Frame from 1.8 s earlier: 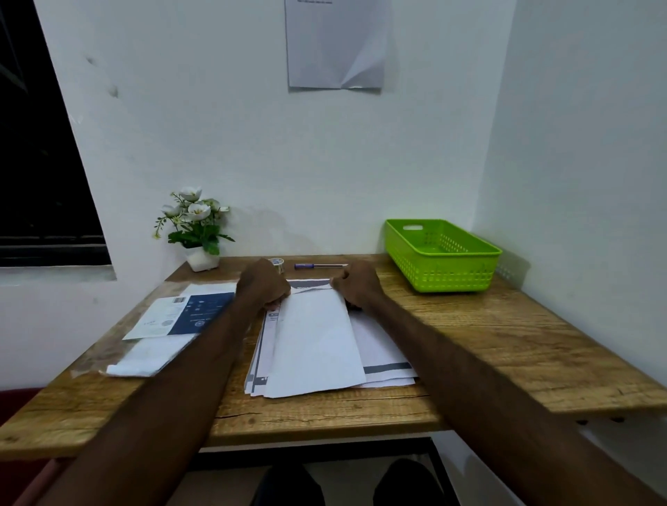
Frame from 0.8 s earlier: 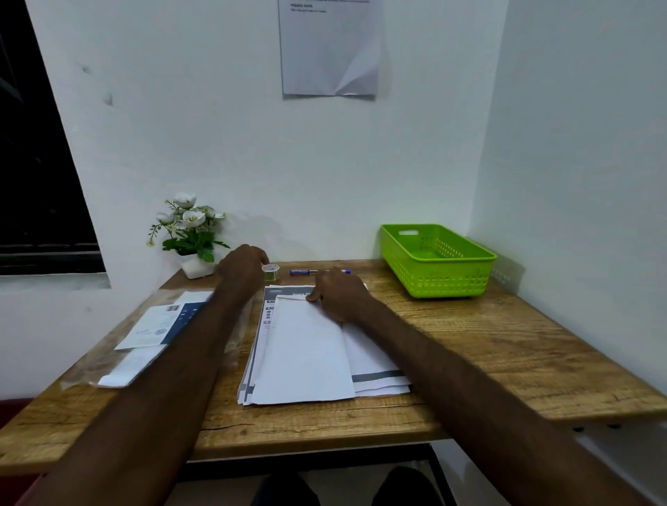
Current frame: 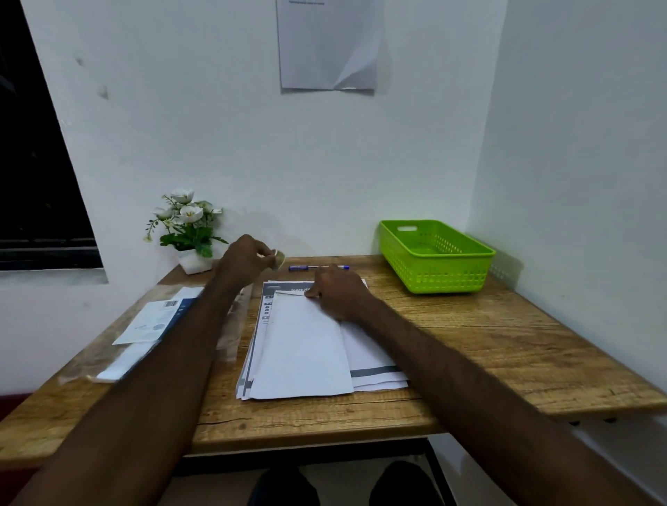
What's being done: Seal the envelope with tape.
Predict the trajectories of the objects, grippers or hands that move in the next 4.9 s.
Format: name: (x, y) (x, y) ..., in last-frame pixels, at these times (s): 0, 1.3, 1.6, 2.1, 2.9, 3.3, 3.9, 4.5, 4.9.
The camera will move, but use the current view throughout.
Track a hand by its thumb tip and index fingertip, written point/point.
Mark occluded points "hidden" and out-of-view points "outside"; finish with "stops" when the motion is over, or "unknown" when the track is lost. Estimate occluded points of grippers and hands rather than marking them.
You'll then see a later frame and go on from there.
small tape roll: (276, 259) (302, 261) (304, 261) (305, 262) (265, 266) (262, 268) (258, 272) stops
small greenish piece of tape: hidden hidden hidden (314, 251) (320, 253) (323, 251) (328, 266) (325, 279) (321, 273)
left hand: (278, 260)/(273, 263) (304, 263)/(302, 260) (305, 261)/(303, 259) (305, 263)/(303, 260) (264, 263)/(256, 257) (267, 262)/(268, 257) (308, 296)/(304, 297) (309, 294)/(293, 294) (311, 283)/(307, 281)
right hand: (315, 290)/(313, 283) (307, 259)/(309, 253) (313, 258)/(311, 252) (317, 251)/(316, 253) (323, 253)/(323, 254) (325, 251)/(328, 255) (324, 264)/(331, 270) (324, 277)/(327, 285) (323, 272)/(325, 277)

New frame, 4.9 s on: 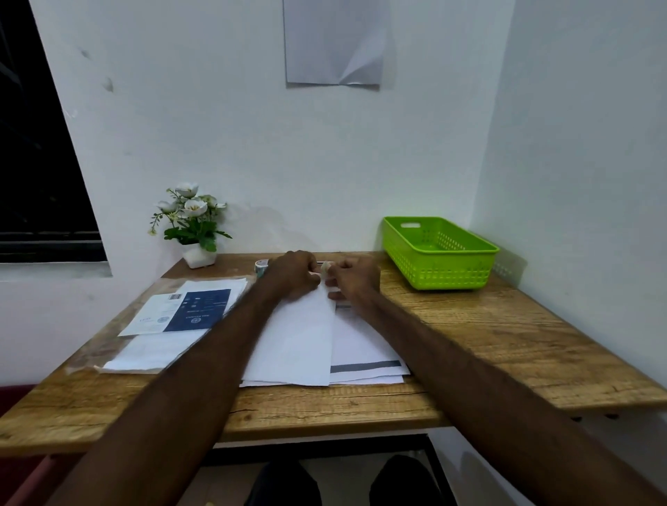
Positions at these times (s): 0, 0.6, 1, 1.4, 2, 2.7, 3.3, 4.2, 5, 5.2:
white envelope: (297, 332) (304, 317) (306, 316) stops
small greenish piece of tape: (325, 268) (321, 253) (322, 248) stops
left hand: (314, 278)/(311, 275) (312, 248)/(313, 247) (311, 243)/(312, 239) (312, 243)/(313, 238) (313, 242)/(314, 238) stops
right hand: (327, 267)/(329, 272) (328, 256)/(326, 254) (328, 251)/(327, 252) (328, 249)/(326, 250) (329, 250)/(327, 253) (327, 250)/(326, 252) (326, 249)/(322, 248) (329, 253)/(325, 254) stops

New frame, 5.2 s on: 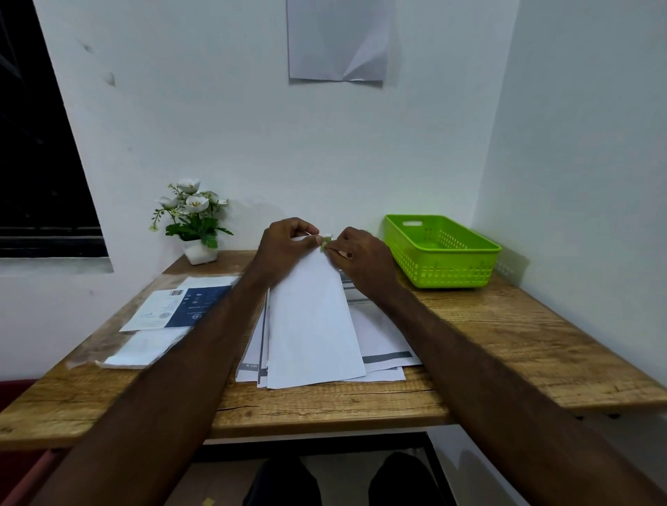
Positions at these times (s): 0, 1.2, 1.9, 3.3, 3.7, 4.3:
white envelope: (313, 312) (312, 312) (320, 295) (322, 297) (324, 299) (321, 294)
small greenish piece of tape: (326, 241) (329, 239) (348, 224) (340, 225) stops
left hand: (320, 238)/(315, 237) (318, 234)/(320, 234) (314, 230)/(311, 239) (307, 223)/(309, 230) (311, 226)/(307, 231) (300, 220)/(301, 228)
right hand: (333, 247)/(329, 252) (324, 242)/(325, 256) (340, 224)/(336, 240) (333, 232)/(337, 244) (334, 225)/(339, 243) (338, 233)/(332, 240)

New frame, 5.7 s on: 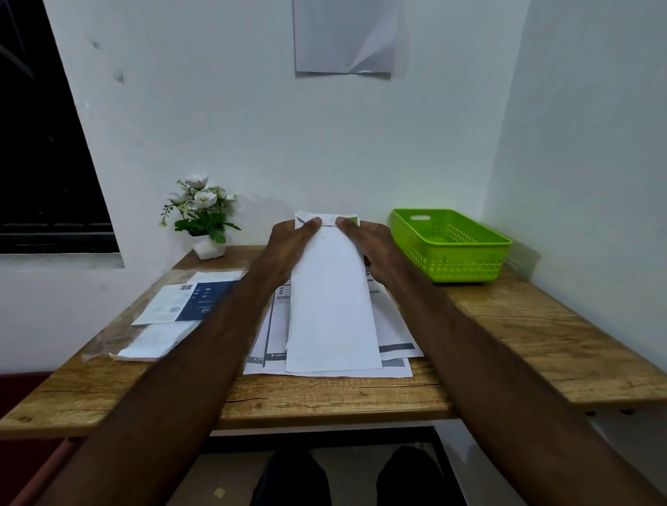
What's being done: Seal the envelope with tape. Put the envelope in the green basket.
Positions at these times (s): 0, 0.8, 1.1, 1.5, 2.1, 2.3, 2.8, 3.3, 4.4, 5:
white envelope: (331, 292) (331, 297) (327, 295) (330, 293) (331, 293) (328, 292) (328, 288) (326, 285) (421, 182) (481, 236)
small greenish piece of tape: (352, 221) (350, 221) (348, 221) (349, 218) (348, 219) (347, 219) (344, 219) (342, 215) (417, 181) hidden
left hand: (318, 222)/(320, 231) (331, 222)/(326, 225) (323, 225)/(319, 227) (312, 223)/(316, 226) (308, 218)/(315, 223) (307, 219)/(314, 222) (302, 215)/(308, 220) (298, 212)/(303, 219) (295, 224)/(304, 229) (295, 224)/(303, 231)
right hand: (336, 223)/(337, 232) (326, 226)/(332, 234) (328, 224)/(331, 233) (333, 223)/(332, 231) (344, 218)/(338, 228) (342, 222)/(335, 231) (337, 242)/(329, 248) (342, 299)/(333, 294) (436, 176)/(451, 172) (431, 192)/(431, 189)

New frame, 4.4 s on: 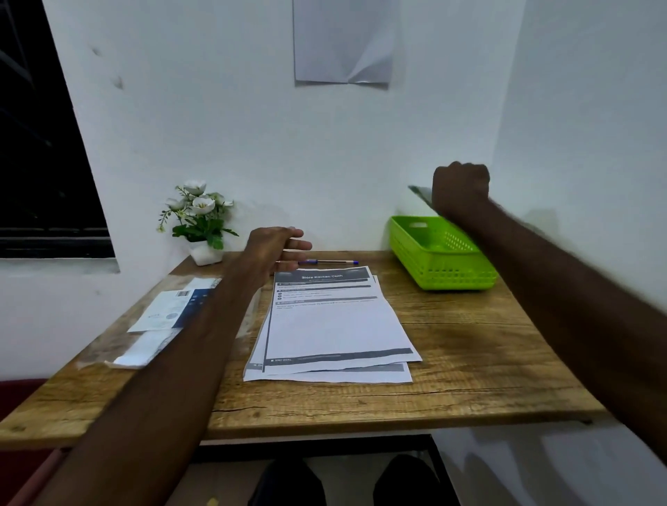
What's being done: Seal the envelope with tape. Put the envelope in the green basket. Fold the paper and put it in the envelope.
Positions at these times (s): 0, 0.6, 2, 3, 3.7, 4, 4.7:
white envelope: (423, 194) (471, 249) stops
printed paper sheet: (333, 315) (333, 315) (331, 316) (331, 287) (329, 284) stops
left hand: (294, 230)/(302, 235) (294, 231)/(302, 237) (296, 288)/(273, 261) (297, 236)/(299, 230) (298, 245)/(307, 246) (287, 232)/(307, 240) (294, 235)/(302, 233)
right hand: (434, 185)/(448, 181) (429, 200)/(429, 197) (353, 288)/(353, 263) (364, 230)/(368, 220) (369, 233)/(362, 221) (379, 243)/(364, 230) (384, 214)/(378, 211)

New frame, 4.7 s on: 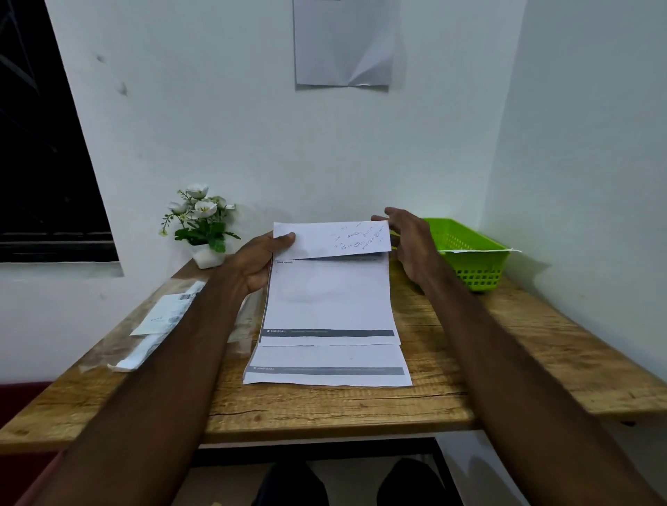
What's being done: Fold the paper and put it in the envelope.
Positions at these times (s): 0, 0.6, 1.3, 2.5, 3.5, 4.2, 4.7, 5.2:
printed paper sheet: (330, 284) (330, 282) (324, 261) (325, 268) (316, 265) (327, 244) (321, 261) (328, 265)
left hand: (295, 238)/(303, 236) (301, 244)/(306, 239) (284, 243)/(294, 252) (292, 234)/(303, 238) (281, 229)/(292, 231) (289, 254)/(298, 255) (287, 235)/(298, 252) (292, 246)/(305, 246)
right hand: (385, 216)/(378, 214) (359, 247)/(360, 237) (362, 234)/(357, 224) (339, 223)/(339, 224) (358, 231)/(362, 236) (370, 240)/(364, 227) (388, 261)/(360, 254) (373, 229)/(362, 224)

